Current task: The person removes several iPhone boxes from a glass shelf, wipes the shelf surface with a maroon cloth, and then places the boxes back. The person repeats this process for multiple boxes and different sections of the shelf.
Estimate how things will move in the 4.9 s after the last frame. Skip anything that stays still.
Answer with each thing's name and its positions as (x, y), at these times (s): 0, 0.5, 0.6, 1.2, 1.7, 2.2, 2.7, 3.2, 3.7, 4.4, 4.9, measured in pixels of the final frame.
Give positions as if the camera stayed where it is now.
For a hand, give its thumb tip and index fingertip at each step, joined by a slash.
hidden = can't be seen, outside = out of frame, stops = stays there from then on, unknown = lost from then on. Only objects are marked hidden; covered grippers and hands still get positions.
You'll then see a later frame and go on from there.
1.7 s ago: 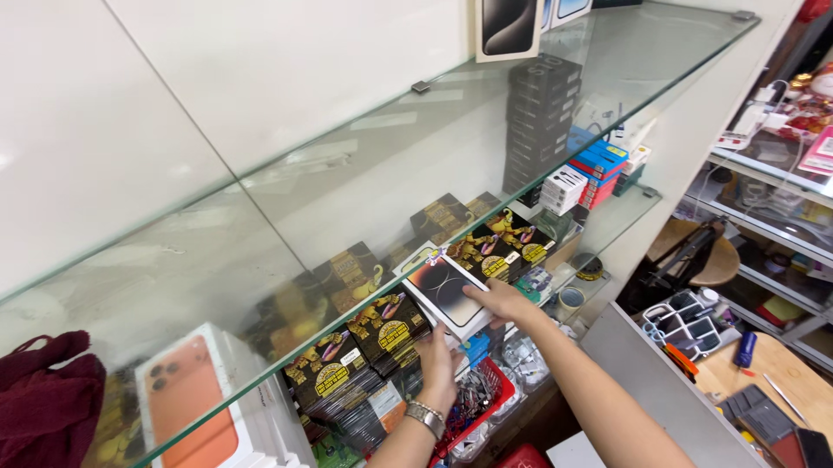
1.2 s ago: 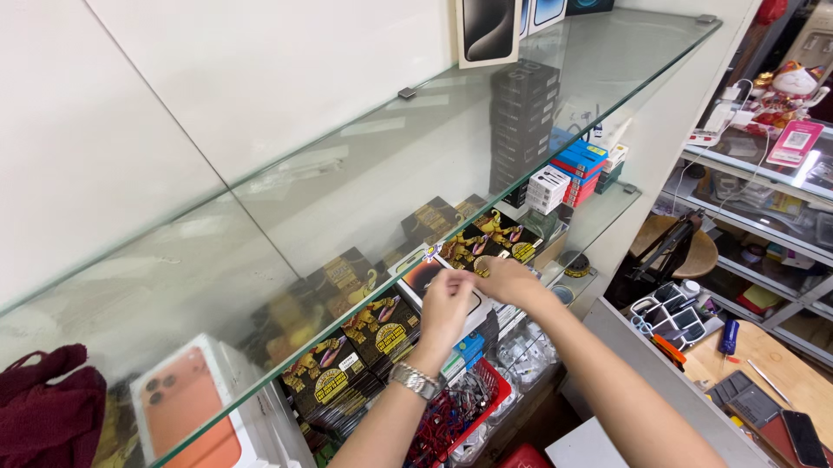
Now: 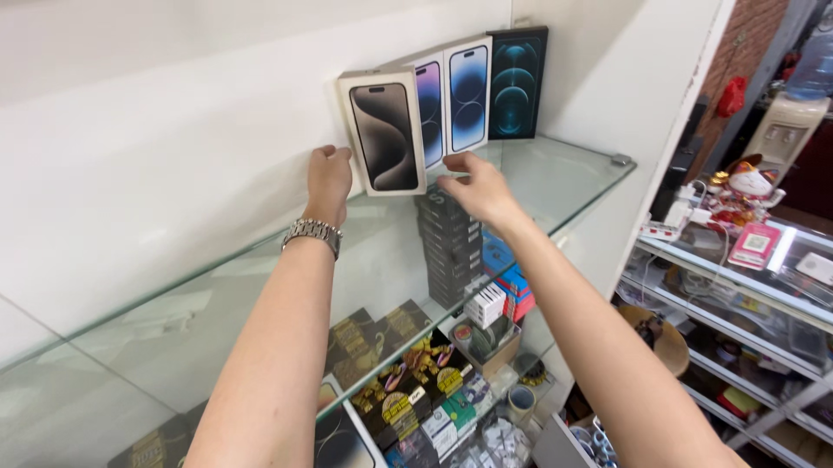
white iPhone box with gray titanium phone picture: (384, 134) (411, 133) (420, 132) (425, 128) (534, 154) (600, 427) (430, 453) (330, 457) outside outside outside
white iPhone box with purple phone picture: (428, 110) (428, 110) (428, 110) (388, 110) (488, 141) (550, 386) outside outside hidden hidden hidden
left hand: (348, 150)/(335, 148) (383, 152)/(372, 146) (397, 149)/(380, 144) (420, 150)/(383, 136) (517, 167)/(508, 174) (574, 405)/(565, 411) (400, 438)/(408, 441) (301, 437)/(316, 440) (318, 441)/(309, 428) (559, 267)/(539, 248) (452, 132)/(416, 132)
right hand: (440, 179)/(449, 158) (438, 150)/(446, 136) (442, 145)/(449, 135) (440, 151)/(444, 132) (559, 178)/(549, 165) (630, 426)/(612, 430) (457, 442)/(456, 432) (339, 414)/(350, 417) (380, 374)/(385, 373) (570, 253)/(563, 272) (536, 134)/(551, 123)

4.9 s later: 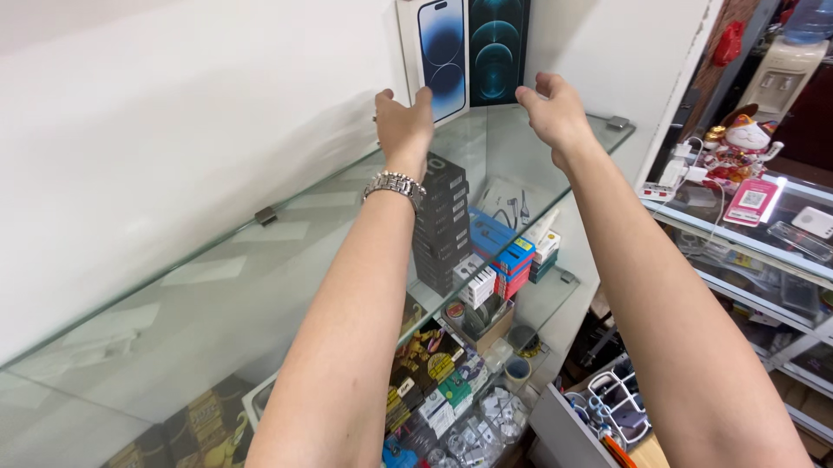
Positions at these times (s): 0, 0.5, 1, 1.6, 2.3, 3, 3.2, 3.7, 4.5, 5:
white iPhone box with blue phone picture: (440, 58) (435, 59) (443, 54) (521, 121) (479, 426) (327, 444) (327, 451) outside stops
black iPhone box with teal phone picture: (497, 49) (494, 45) (493, 47) (610, 125) (539, 388) (344, 378) (341, 385) outside stops
maroon cloth: outside outside outside outside outside outside outside outside outside (75, 467)
left hand: (427, 91)/(387, 93) (438, 74)/(400, 71) (440, 85)/(421, 80) (525, 124)/(495, 137) (481, 421)/(487, 421) (299, 431)/(309, 411) (294, 449)/(272, 417) outside unknown
right hand: (523, 91)/(541, 76) (510, 63)/(538, 36) (508, 70)/(531, 52) (666, 131)/(636, 139) (579, 407)/(558, 415) (368, 366)/(360, 372) (371, 363)/(376, 350) outside outside outside

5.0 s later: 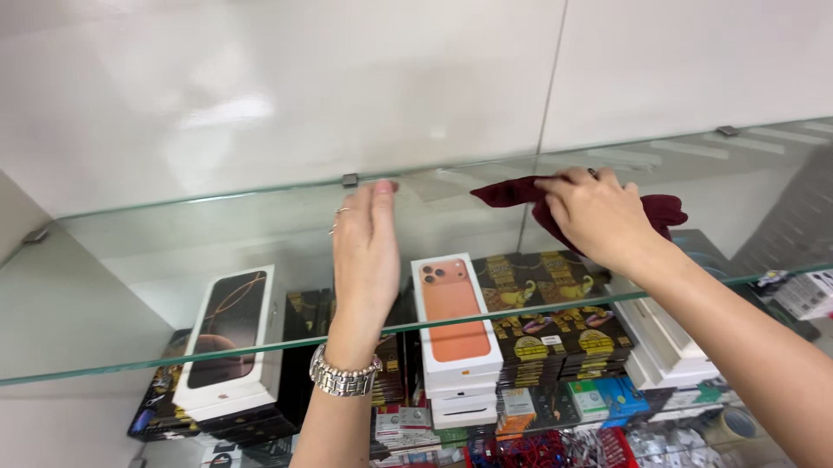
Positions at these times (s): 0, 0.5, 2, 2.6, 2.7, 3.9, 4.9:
maroon cloth: (592, 208) (401, 206) (686, 218) (547, 191) (564, 182) (590, 169) (781, 194)
left hand: (379, 189)/(389, 190) (329, 196)/(329, 194) (621, 218)/(600, 203) (592, 213)/(552, 183) (584, 210)/(541, 182) (640, 143)/(601, 143) (766, 126)/(718, 148)
right hand: (543, 201)/(534, 181) (342, 239)/(327, 197) (635, 226)/(621, 196) (533, 227)/(513, 181) (547, 195)/(532, 166) (582, 189)/(569, 160) (796, 194)/(764, 168)

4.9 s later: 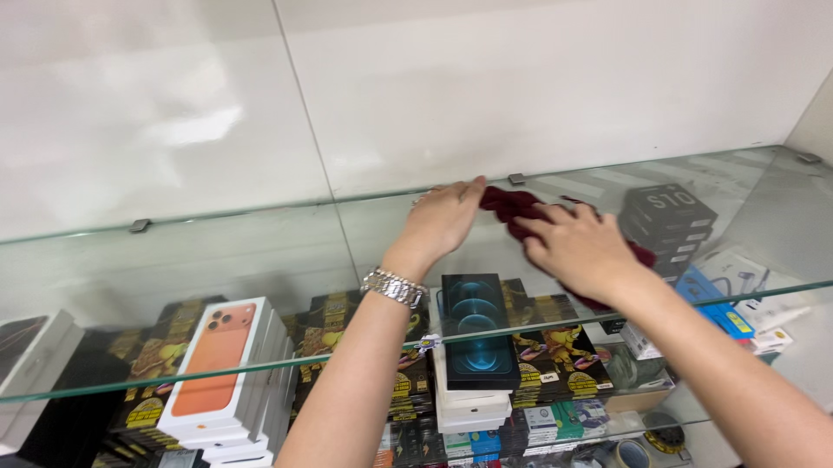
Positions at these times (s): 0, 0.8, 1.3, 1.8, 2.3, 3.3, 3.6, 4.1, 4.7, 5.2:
maroon cloth: (560, 237) (527, 207) (577, 251) (678, 216) (631, 184) outside outside (771, 216) (689, 353) outside
left hand: (479, 179)/(473, 195) (424, 182)/(415, 186) (549, 163)/(527, 159) (598, 200)/(567, 200) (683, 273)/(628, 229) (734, 303)/(663, 238) (735, 305)/(668, 236) (775, 362)/(775, 306) (604, 383)/(632, 381) (610, 454)/(640, 424)
right hand: (530, 243)/(520, 215) (493, 208)/(495, 189) (504, 273)/(496, 256) (645, 224)/(633, 202) (599, 193)/(592, 173) outside outside (735, 215)/(747, 191) (689, 345)/(678, 321) outside/(689, 467)

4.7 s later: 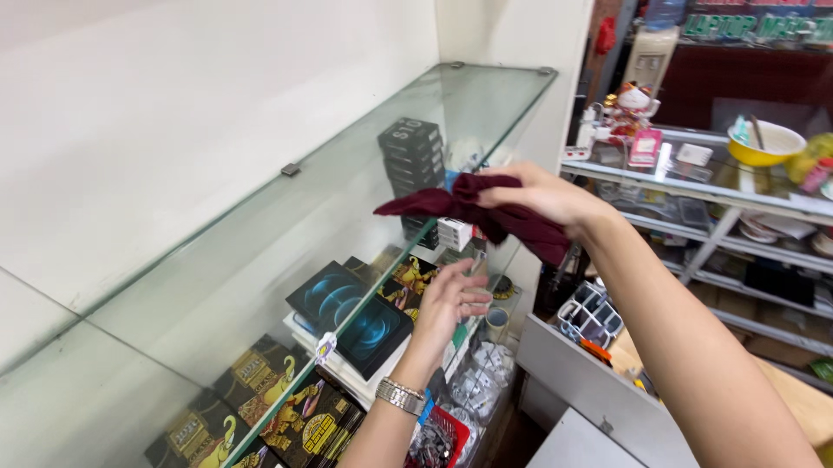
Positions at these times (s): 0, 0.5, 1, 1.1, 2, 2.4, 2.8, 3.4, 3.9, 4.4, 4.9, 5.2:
maroon cloth: (488, 211) (539, 319) (522, 305) (533, 294) (529, 110) (483, 106) (524, 78) (479, 77) (451, 89) (505, 85) (545, 82) (534, 105)
left hand: (461, 273)/(473, 259) (497, 312)/(496, 281) (514, 284)/(508, 265) (526, 278)/(502, 251) (510, 121)/(459, 86) (504, 141)/(451, 115) (510, 150)/(456, 114) (516, 148)/(458, 122) (512, 149)/(456, 114) (512, 130)/(450, 112) stops
right hand: (485, 204)/(469, 196) (550, 281)/(533, 285) (546, 275)/(522, 269) (542, 268)/(525, 265) (505, 97)/(514, 67) (447, 128)/(432, 108) (477, 73)/(484, 52) (428, 82)/(432, 62) (403, 98)/(403, 79) (465, 95)/(458, 73) (507, 71)/(517, 56) (490, 95)/(501, 76)

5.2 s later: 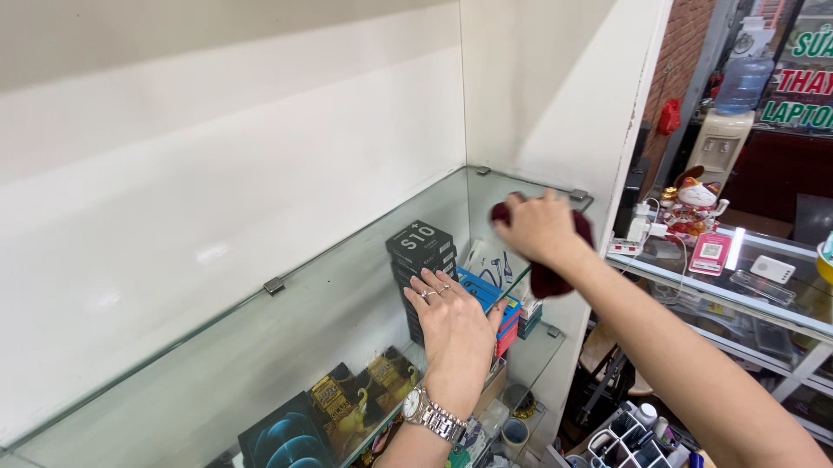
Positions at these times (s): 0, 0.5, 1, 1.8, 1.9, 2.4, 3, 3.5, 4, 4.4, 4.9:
maroon cloth: (547, 244) (508, 221) (390, 262) (374, 381) (343, 410) outside (173, 442) outside outside outside outside
left hand: (503, 300)/(433, 273) (519, 309)/(454, 265) (400, 437)/(410, 395) outside/(350, 435) outside/(330, 464) outside outside outside outside unknown
right hand: (496, 228)/(512, 206) (446, 212)/(460, 186) (323, 269)/(337, 237) (303, 404)/(316, 357) (262, 437)/(282, 380) outside/(166, 423) (42, 462)/(107, 394) outside outside outside outside

